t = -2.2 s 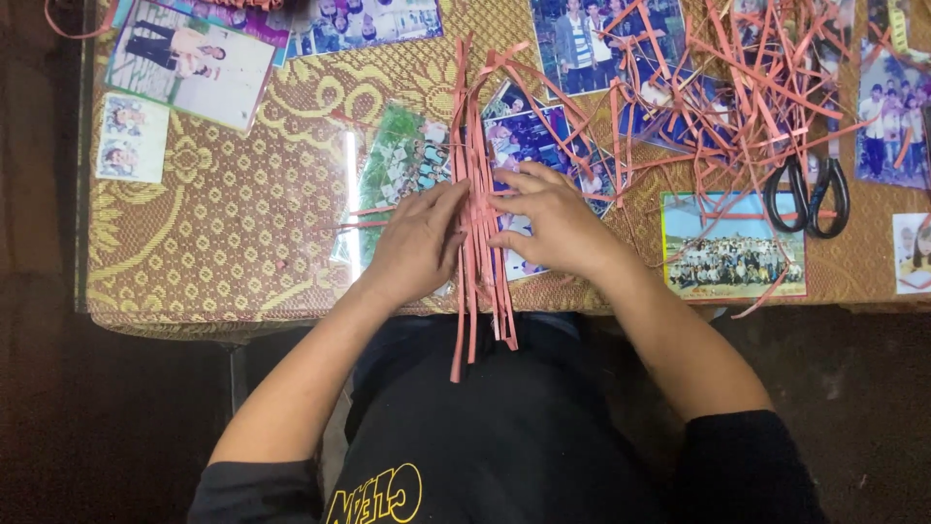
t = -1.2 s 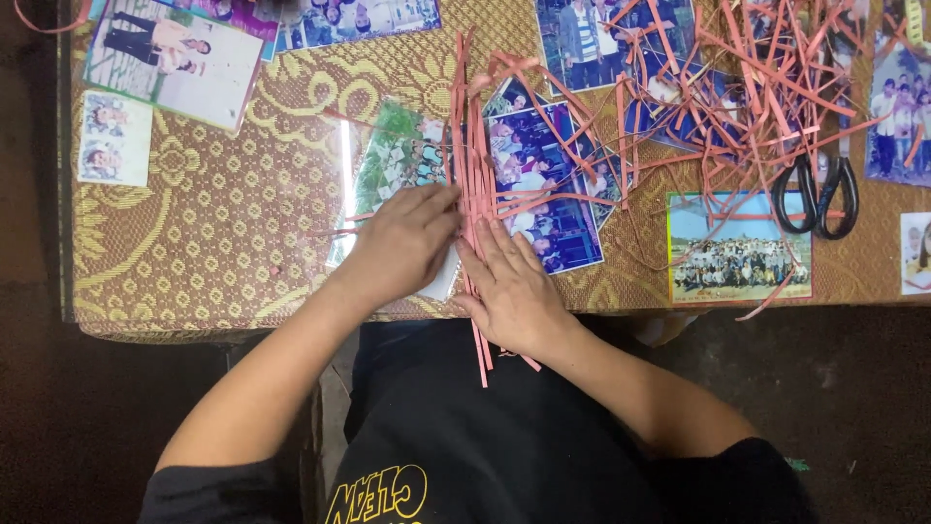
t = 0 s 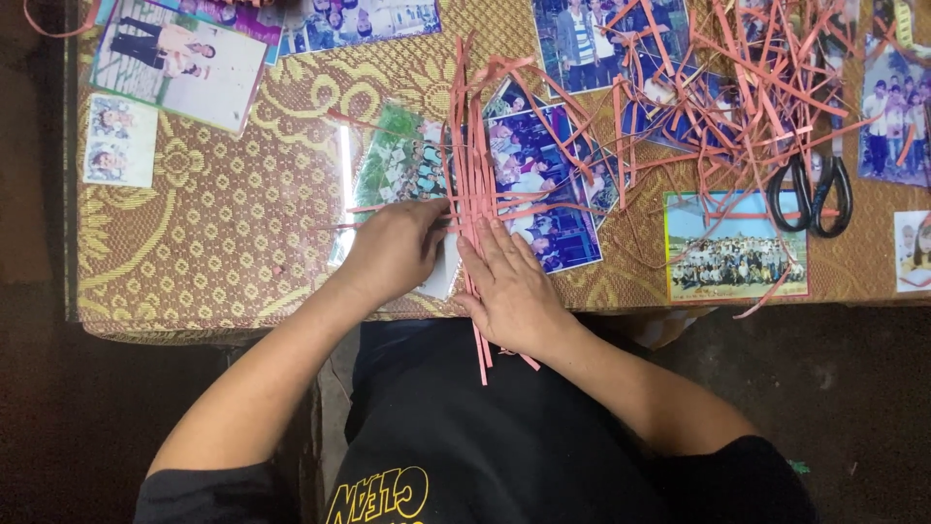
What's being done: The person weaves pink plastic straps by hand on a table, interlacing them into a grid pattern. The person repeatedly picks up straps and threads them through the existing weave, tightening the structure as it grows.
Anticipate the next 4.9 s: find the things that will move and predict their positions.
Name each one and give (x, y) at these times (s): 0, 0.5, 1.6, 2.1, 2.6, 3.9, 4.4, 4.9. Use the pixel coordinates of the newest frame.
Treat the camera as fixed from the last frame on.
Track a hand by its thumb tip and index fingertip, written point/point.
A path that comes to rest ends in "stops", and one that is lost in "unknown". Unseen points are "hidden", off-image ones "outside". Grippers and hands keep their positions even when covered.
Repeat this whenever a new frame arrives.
left hand: (442, 233)/(449, 208) (446, 233)/(446, 199) (468, 243)/(472, 213) (490, 247)/(476, 207) (489, 244)/(478, 206) (499, 254)/(487, 206) (496, 259)/(488, 206) (490, 254)/(480, 203)
right hand: (454, 298)/(460, 241) (454, 299)/(460, 241) (463, 304)/(472, 241) (489, 239)/(491, 224) (487, 214)/(486, 182) (499, 222)/(507, 212) (732, 51)/(733, 40) (838, 0)/outside

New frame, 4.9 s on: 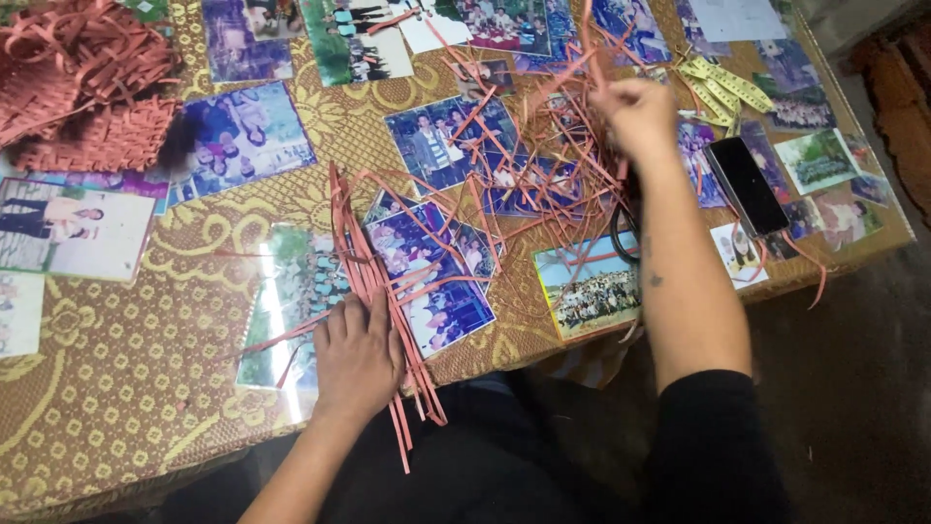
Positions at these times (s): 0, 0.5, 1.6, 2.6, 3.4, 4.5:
single pink plastic strap: hidden hidden hidden hidden (533, 109) (639, 41)
right hand: (593, 98)/(591, 97) (623, 64)/(626, 78) (533, 117)/(530, 124) (594, 171)/(605, 187) (528, 111)/(531, 100) (644, 39)/(648, 24)

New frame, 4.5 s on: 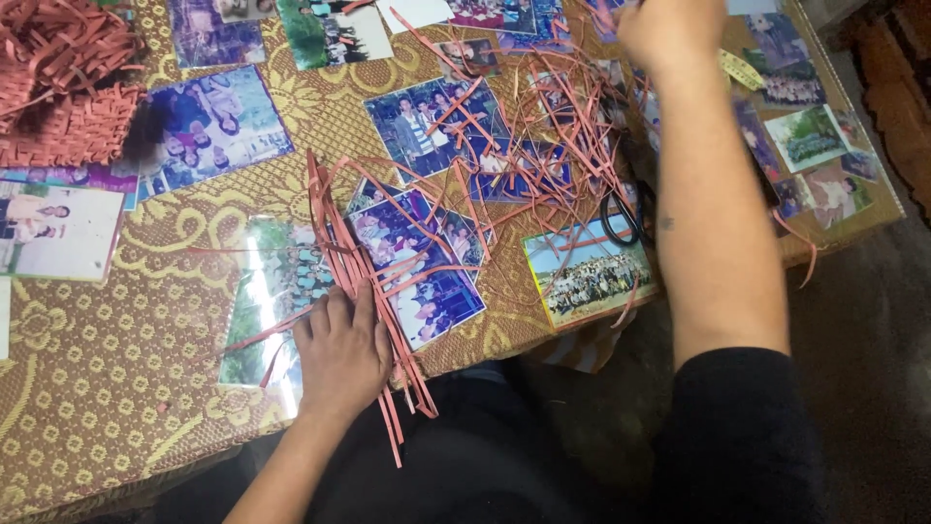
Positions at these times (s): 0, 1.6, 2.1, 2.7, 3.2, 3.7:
single pink plastic strap: (623, 22) (589, 139) (464, 284) (436, 294) (441, 286) (445, 238)
right hand: (627, 20)/(632, 3) (585, 89)/(544, 71) (444, 284)/(428, 295) (393, 289)/(397, 274) (411, 286)/(405, 279) (432, 240)/(426, 242)

